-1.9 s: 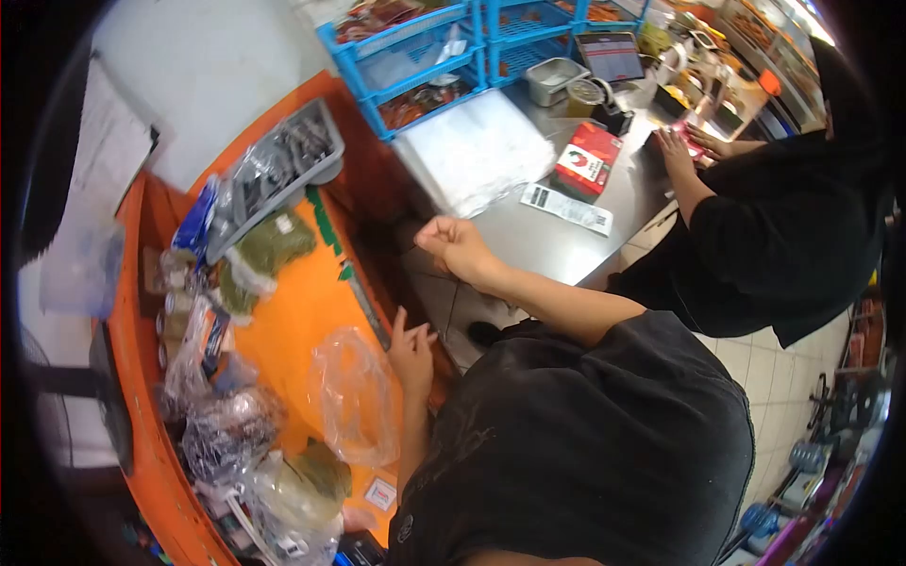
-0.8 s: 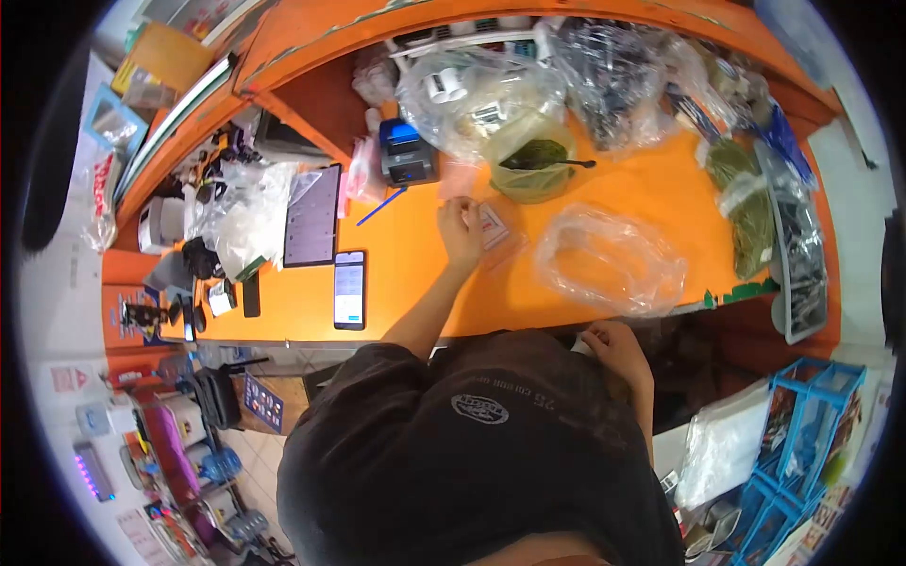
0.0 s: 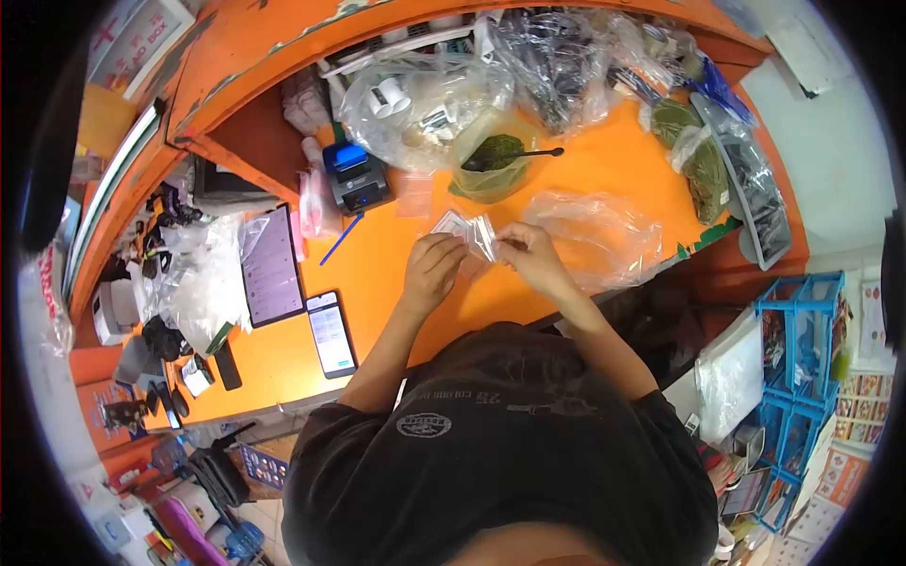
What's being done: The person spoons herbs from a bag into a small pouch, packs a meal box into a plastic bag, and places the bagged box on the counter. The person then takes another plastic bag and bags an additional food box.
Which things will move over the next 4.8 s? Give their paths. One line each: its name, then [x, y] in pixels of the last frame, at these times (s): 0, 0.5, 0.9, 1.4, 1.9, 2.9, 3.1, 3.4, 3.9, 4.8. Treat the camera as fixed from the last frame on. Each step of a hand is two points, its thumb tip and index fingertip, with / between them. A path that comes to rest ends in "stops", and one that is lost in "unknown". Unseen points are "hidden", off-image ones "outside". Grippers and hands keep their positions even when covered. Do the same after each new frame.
small clear pouch: [481, 238] [519, 250] [516, 256] [502, 240] [482, 213] [434, 194] [438, 197] [447, 184] [445, 182] [419, 149]
black long-handled spoon: [535, 153] [535, 153] [535, 153] [535, 153] [535, 153] [501, 133] [514, 144] [507, 149] [500, 144] [543, 146]
left hand: [461, 255]/[464, 247] [526, 255]/[507, 255] [520, 253]/[517, 270] [492, 241]/[475, 242] [499, 228]/[475, 193] [450, 202]/[436, 185] [451, 206]/[443, 191] [462, 196]/[452, 178] [465, 190]/[454, 177] [437, 161]/[419, 126]
right hand: [494, 245]/[493, 244] [523, 262]/[521, 261] [515, 266]/[516, 269] [516, 241]/[523, 251] [503, 214]/[507, 214] [496, 133]/[494, 129] [513, 143]/[507, 140] [499, 150]/[493, 148] [491, 144]/[488, 143] [564, 134]/[548, 139]

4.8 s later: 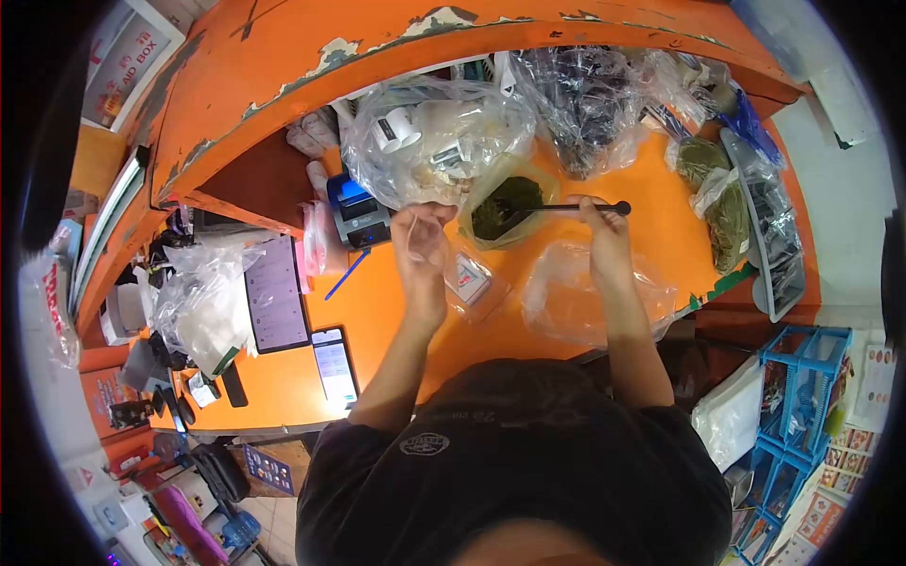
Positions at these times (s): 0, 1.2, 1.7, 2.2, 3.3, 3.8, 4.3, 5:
small clear pouch: [423, 238] [516, 182] [503, 181] [506, 198] [625, 267] [679, 316] hidden hidden
left hand: [443, 251]/[425, 197] [528, 203]/[529, 173] [514, 201]/[512, 167] [526, 215]/[510, 173] [617, 264]/[619, 255] [668, 288]/[669, 267] [684, 308]/[684, 267] [687, 434]/[686, 423]
right hand: [587, 198]/[569, 201] [577, 211]/[570, 202] [558, 230]/[545, 218] [572, 191]/[593, 159] [632, 284]/[635, 275] [689, 335]/[694, 322] unknown

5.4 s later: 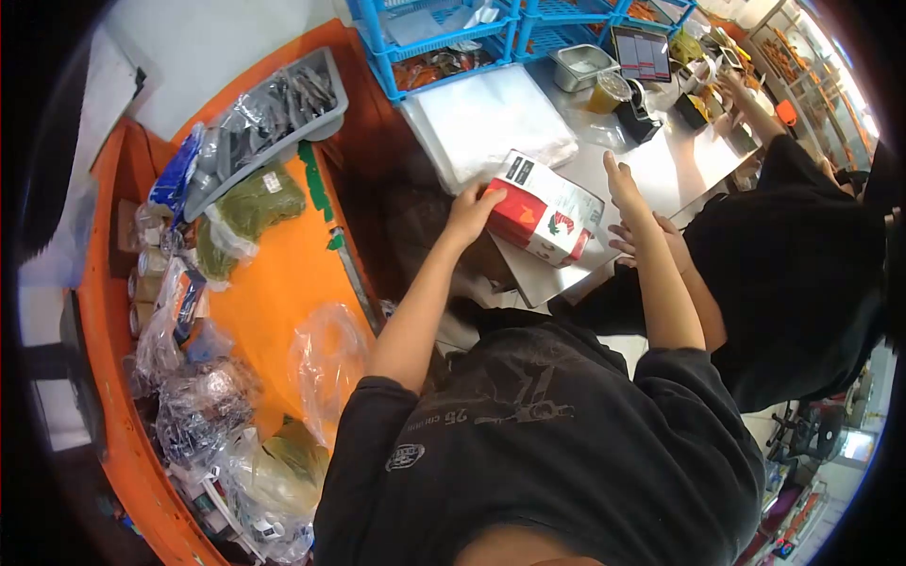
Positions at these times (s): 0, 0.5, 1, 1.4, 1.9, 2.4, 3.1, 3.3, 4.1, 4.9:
red and white meal box: [542, 209] [477, 239] [260, 469] [298, 405] [301, 393] [303, 385] [307, 377] [316, 364] [310, 375] [301, 363]
clear plastic carrier bag: [331, 368] [331, 368] [331, 368] [331, 368] [331, 368] [378, 387] [318, 373] [323, 364] [307, 365] [254, 389]
left hand: [503, 190]/[498, 190] [475, 258]/[458, 221] [284, 486]/[263, 474] [323, 418]/[309, 403] [312, 433]/[317, 417] [378, 425]/[368, 421] [277, 444]/[284, 445] [265, 433]/[278, 433] [307, 364]/[302, 363] [203, 470]/[211, 476]
right hand: [602, 153]/[617, 163] [579, 200]/[548, 201] [273, 377]/[278, 389] [312, 339]/[318, 344] [314, 335]/[317, 332] [308, 337]/[310, 335] [296, 303]/[298, 296] [332, 304]/[333, 298] [313, 332]/[299, 307] [181, 363]/[176, 339]

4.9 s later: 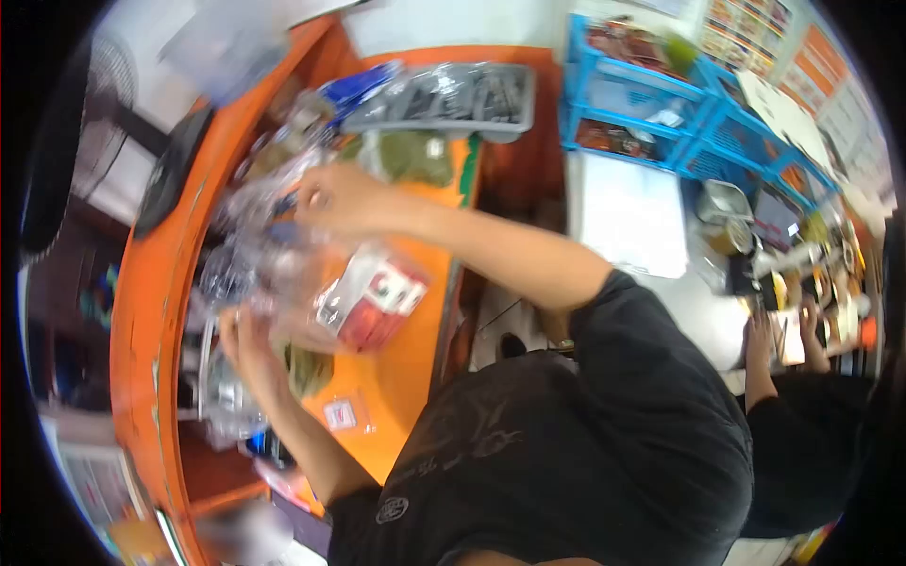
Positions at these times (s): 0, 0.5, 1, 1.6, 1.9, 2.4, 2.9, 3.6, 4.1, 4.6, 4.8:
red and white meal box: [371, 297] [387, 285] [380, 288] [371, 291] [371, 291] [371, 291] [371, 291] [371, 291] [371, 291] [329, 301] [342, 298]
clear plastic carrier bag: [328, 286] [387, 243] [373, 235] [373, 235] [373, 235] [373, 235] [373, 235] [306, 333] [306, 305] [297, 304] [309, 300]
thin crumpled clear plastic bag: hidden [649, 103] [648, 107] [656, 111] [638, 116] [668, 150] [649, 145] [307, 301] hidden hidden hidden
left hand: [245, 307]/[248, 317] [445, 179]/[438, 176] [614, 96]/[599, 90] [633, 133]/[636, 122] [614, 133]/[616, 128] [638, 97]/[637, 92] [643, 148]/[645, 152] [268, 336]/[262, 337] [281, 313]/[267, 285] [278, 348]/[258, 322] [267, 347]/[262, 335]
right hand: [304, 222]/[310, 204] [653, 110]/[653, 105] [653, 116]/[655, 118] [650, 147]/[646, 130] [644, 141]/[655, 114] [673, 174]/[678, 168] [660, 156]/[659, 155] [317, 275]/[302, 281] [345, 281]/[349, 277] [312, 251]/[279, 235] [363, 219]/[338, 186]

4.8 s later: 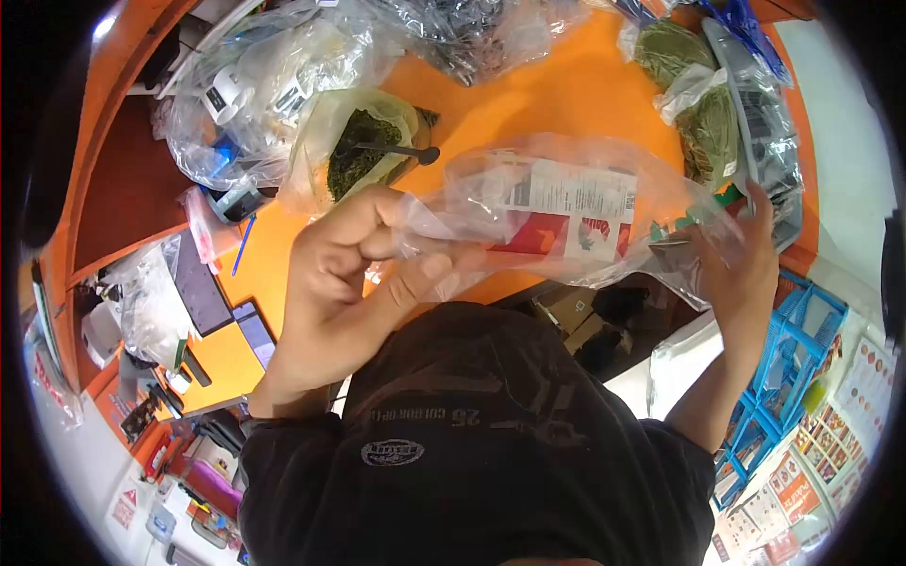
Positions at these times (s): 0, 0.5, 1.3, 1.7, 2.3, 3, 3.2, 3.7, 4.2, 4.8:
red and white meal box: [563, 212] [569, 211] [591, 211] [568, 274] [509, 297] [548, 206] [601, 214] [513, 198] stops
clear plastic carrier bag: [566, 215] [587, 217] [619, 227] [587, 329] [510, 283] [574, 211] [620, 234] [529, 212] [529, 212] [492, 287]
left hand: [444, 266]/[448, 210] [504, 342]/[435, 162] [491, 248]/[471, 203] [545, 465]/[556, 435] [528, 337]/[536, 305] [686, 64]/[670, 82] [761, 285]/[743, 228] [620, 257]/[615, 224] [547, 229]/[551, 196] [490, 264]/[520, 248]
right hand: [708, 236]/[749, 183] [760, 311]/[783, 243] [757, 355]/[792, 257] [634, 445]/[683, 389] [431, 212]/[439, 200] [625, 370]/[739, 352] [713, 384]/[705, 311] [711, 426]/[710, 426] [718, 443]/[716, 444] [544, 238]/[544, 236]

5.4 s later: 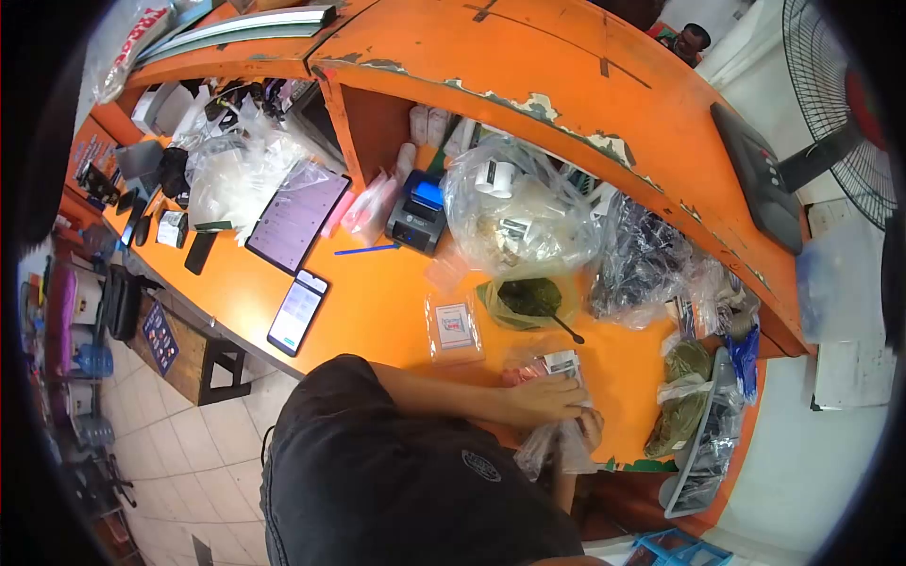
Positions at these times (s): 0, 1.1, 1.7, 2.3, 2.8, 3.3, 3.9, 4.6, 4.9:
red and white meal box: [544, 376] [544, 376] [544, 376] [544, 376] [568, 399] [643, 239] hidden hidden hidden
clear plastic carrier bag: [549, 410] [578, 390] [579, 389] [576, 401] [589, 410] [814, 316] hidden hidden hidden
left hand: [559, 420]/[575, 412] [586, 397]/[590, 389] [583, 394]/[587, 386] [568, 407]/[573, 403] [567, 417]/[584, 399] [838, 201]/[802, 177] [746, 82]/[737, 58] [484, 547]/[505, 540] [483, 527]/[496, 519]
right hand: [568, 414]/[572, 410] [576, 414]/[583, 413] [576, 411]/[570, 413] [587, 410]/[590, 411] [619, 442]/[619, 440] [663, 453]/[657, 455] [576, 458]/[576, 456] outside outside

